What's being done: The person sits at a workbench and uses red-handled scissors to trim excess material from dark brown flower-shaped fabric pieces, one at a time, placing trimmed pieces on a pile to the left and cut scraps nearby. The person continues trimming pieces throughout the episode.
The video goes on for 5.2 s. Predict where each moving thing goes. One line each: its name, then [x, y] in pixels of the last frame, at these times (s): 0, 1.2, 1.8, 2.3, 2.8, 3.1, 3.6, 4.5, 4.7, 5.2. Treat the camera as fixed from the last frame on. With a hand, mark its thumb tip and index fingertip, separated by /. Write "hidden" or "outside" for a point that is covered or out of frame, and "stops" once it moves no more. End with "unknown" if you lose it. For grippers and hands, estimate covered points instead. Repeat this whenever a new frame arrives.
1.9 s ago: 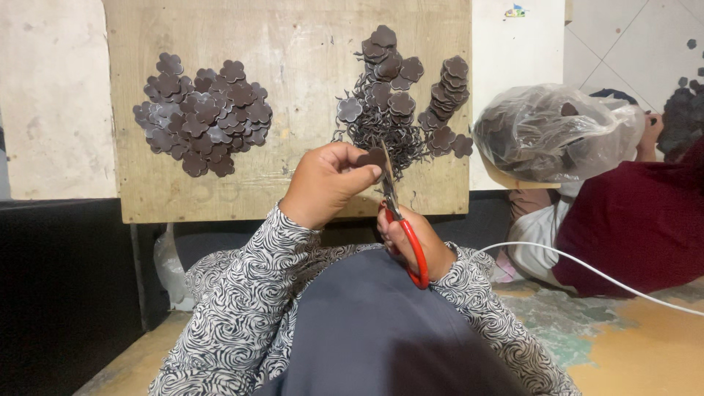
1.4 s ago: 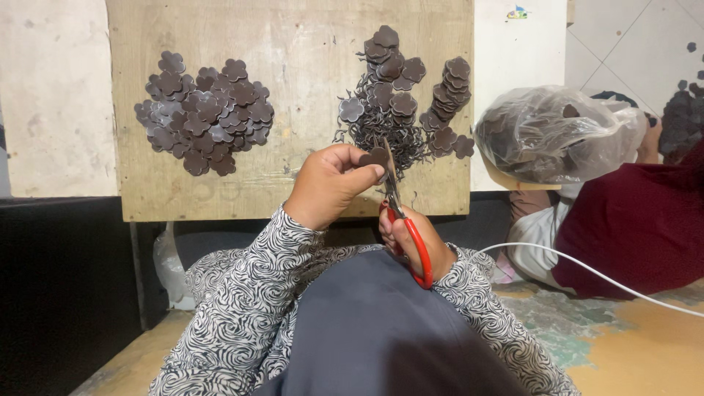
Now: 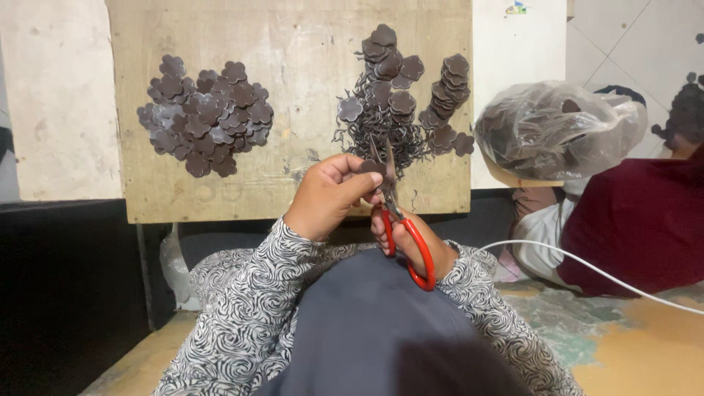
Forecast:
red-handled scissors: [395, 216] [397, 210] [396, 209] [394, 203] [408, 191] [435, 176] [436, 145] [434, 119] [441, 124] [413, 137]
brown flower-shaped fabric piece: [372, 173] [376, 172] [370, 168] [364, 160] hidden hidden hidden hidden hidden hidden
left hand: [374, 177]/[375, 177] [376, 175]/[375, 179] [368, 169]/[368, 171] [359, 163]/[361, 159] [235, 139]/[163, 112] [256, 164]/[161, 144] [263, 105]/[226, 72] [397, 158]/[348, 89] [381, 128]/[343, 82] [388, 143]/[384, 111]
right hand: [397, 227]/[377, 231] [394, 213]/[387, 230] [392, 214]/[389, 232] [391, 210]/[386, 227] [405, 192]/[398, 211] [420, 176]/[416, 194] [418, 153]/[428, 153] [425, 138]/[442, 121] [428, 134]/[449, 122] [412, 154]/[423, 136]

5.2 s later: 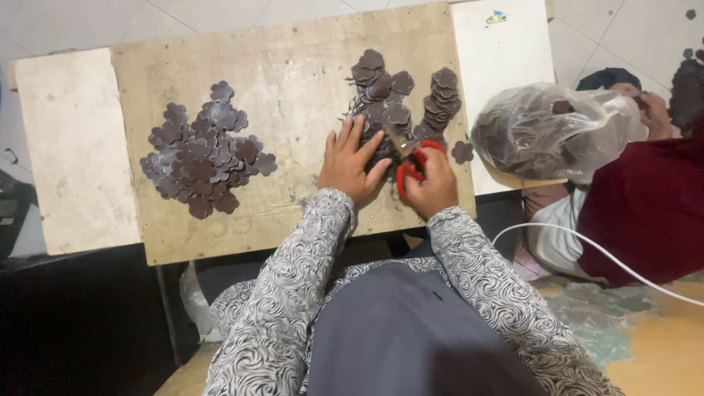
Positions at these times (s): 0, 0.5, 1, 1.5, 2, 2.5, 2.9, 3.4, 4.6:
red-handled scissors: [410, 154] [419, 152] [417, 153] [414, 154] [421, 172] [403, 211] [404, 213] [414, 213] [411, 219]
brown flower-shaped fabric piece: [352, 130] [355, 130] [333, 131] [343, 142] [342, 131] [378, 144] [380, 145] [339, 191] [365, 143]
pile of thin fabric scraps: [386, 153] [382, 163] [344, 180] stops
left hand: [386, 163]/[379, 132] [355, 141]/[341, 110] [323, 132]/[317, 112] [340, 139]/[338, 130] [328, 143]/[330, 130] [357, 162]/[358, 148] [360, 169]/[361, 145] [339, 174]/[346, 189] [349, 154]/[348, 145]
right hand: [411, 170]/[419, 152] [417, 165]/[427, 147] [414, 167]/[424, 147] [413, 168]/[423, 147] [400, 177]/[416, 158] [406, 224]/[375, 203] [411, 222]/[374, 210] [423, 231]/[382, 211] [421, 237]/[382, 218]

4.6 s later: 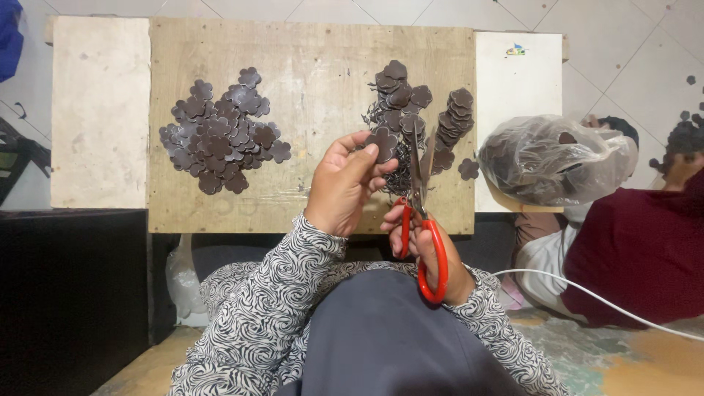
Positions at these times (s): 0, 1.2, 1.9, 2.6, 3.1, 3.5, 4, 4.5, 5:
brown flower-shaped fabric piece: [381, 144] [405, 168] [399, 164] [399, 165] [398, 165] [397, 166] [394, 166] [383, 166] [379, 166]
left hand: [369, 147]/[369, 140] [403, 177]/[389, 171] [400, 171]/[387, 173] [398, 172]/[386, 174] [399, 173]/[385, 173] [399, 173]/[387, 173] [395, 172]/[383, 170] [386, 172]/[376, 169] [382, 174]/[373, 167]
right hand: [427, 232]/[390, 213] [423, 241]/[395, 205] [418, 239]/[389, 212] [421, 233]/[396, 236] [422, 241]/[394, 231] [421, 237]/[397, 233] [420, 235]/[400, 238] [410, 238]/[401, 243] [404, 234]/[401, 246]

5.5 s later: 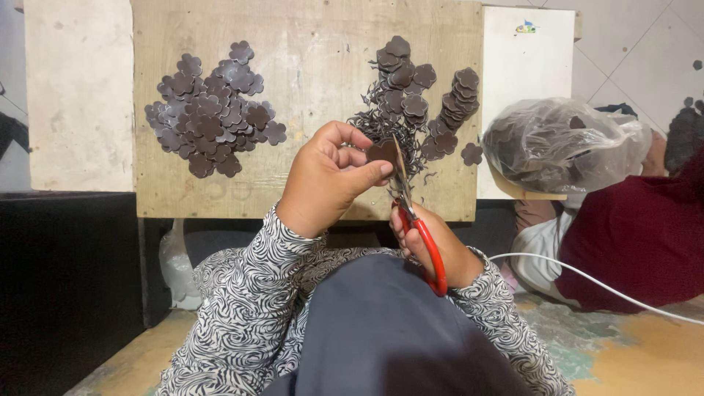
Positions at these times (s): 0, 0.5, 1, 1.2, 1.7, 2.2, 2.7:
brown flower-shaped fabric piece: [382, 155] [381, 155] [385, 163] [383, 164] [388, 170] [392, 168] [393, 174]
left hand: [382, 167]/[368, 147] [381, 166]/[365, 147] [385, 173]/[379, 165] [385, 175]/[379, 168] [392, 177]/[388, 174] [395, 173]/[391, 176] [398, 177]/[392, 181]
right hand: [410, 233]/[398, 233] [409, 230]/[399, 234] [412, 235]/[391, 231] [412, 239]/[388, 232] [419, 242]/[386, 232] [424, 243]/[387, 228] [423, 234]/[393, 227]

